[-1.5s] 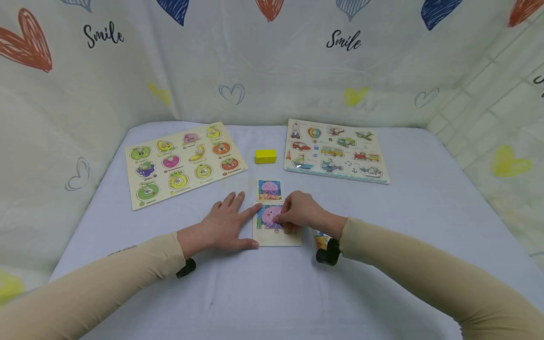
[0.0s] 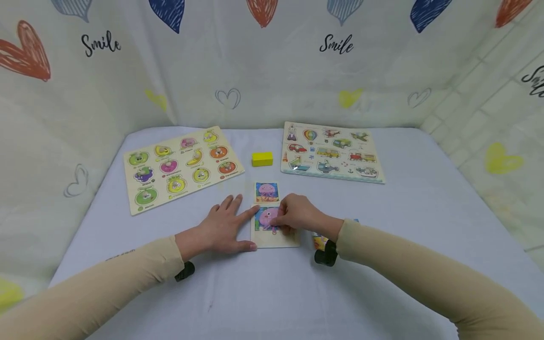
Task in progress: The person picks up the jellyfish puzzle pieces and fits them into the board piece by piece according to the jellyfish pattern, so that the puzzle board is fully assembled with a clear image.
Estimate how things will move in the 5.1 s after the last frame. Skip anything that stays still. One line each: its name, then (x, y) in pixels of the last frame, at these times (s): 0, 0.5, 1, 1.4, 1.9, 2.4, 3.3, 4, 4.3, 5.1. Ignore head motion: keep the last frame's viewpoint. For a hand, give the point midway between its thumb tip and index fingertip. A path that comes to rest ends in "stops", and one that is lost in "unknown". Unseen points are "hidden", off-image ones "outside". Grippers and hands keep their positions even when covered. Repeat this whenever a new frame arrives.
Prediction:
pink and blue edge puzzle piece: (352, 223) (352, 223) (352, 223) (352, 223) (352, 224) (350, 223) (292, 221) (287, 223) stops
right hand: (283, 224) (309, 215) (350, 215) (362, 225) (361, 226) (359, 222) (304, 217) (296, 220) stops

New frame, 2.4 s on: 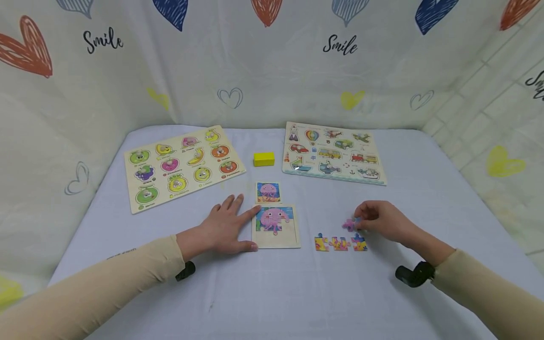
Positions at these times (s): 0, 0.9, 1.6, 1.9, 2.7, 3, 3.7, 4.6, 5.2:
pink and blue edge puzzle piece: (352, 225) (293, 222) (288, 224) (288, 225) (287, 224) (287, 224) (287, 225) hidden hidden
right hand: (361, 223) (305, 218) (297, 221) (298, 221) (297, 222) (297, 222) (297, 223) (292, 225) (288, 224)

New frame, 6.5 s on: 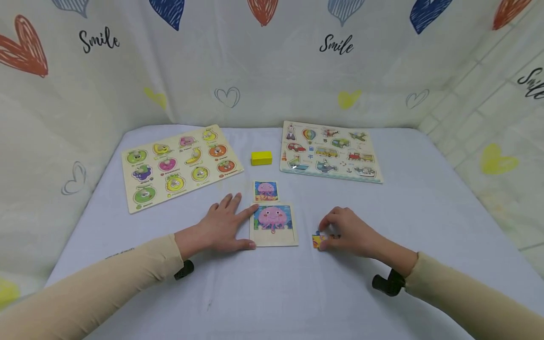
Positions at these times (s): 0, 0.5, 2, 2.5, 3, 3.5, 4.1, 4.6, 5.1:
yellow and orange corner puzzle piece: (319, 241) (318, 241) (264, 234) stops
right hand: (327, 241) (328, 245) (272, 231) (269, 233) (270, 231) stops

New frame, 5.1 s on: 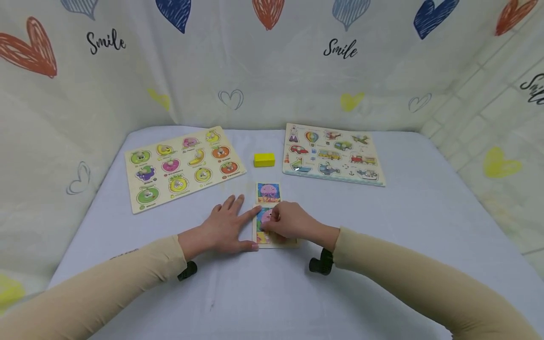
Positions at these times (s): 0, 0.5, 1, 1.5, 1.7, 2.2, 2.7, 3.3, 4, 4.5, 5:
pink and yellow tentacle puzzle piece: hidden (339, 244) (339, 244) (338, 243) (337, 244) (336, 245) (296, 233) (276, 235) stops
right hand: (275, 231) (315, 223) (349, 236) (349, 246) (349, 247) (348, 244) (308, 230) (285, 234) stops

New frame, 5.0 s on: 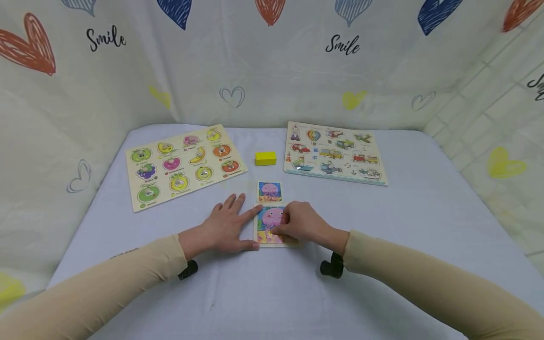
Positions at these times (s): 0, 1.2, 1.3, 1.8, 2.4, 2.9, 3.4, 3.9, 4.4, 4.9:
blue and yellow corner puzzle piece: hidden hidden hidden (361, 245) (361, 245) (361, 243) (359, 241) (349, 233) (320, 225) (299, 223)
right hand: (285, 233) (288, 231) (290, 230) (322, 223) (365, 236) (365, 244) (362, 244) (354, 234) (326, 226) (309, 222)

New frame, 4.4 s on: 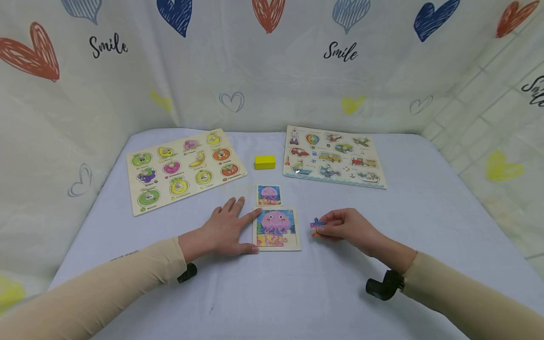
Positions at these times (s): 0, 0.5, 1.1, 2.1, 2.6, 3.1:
blue and yellow corner puzzle piece: (319, 228) (298, 226) (290, 238) (290, 240) (290, 240) hidden
right hand: (325, 229) (308, 225) (299, 238) stops

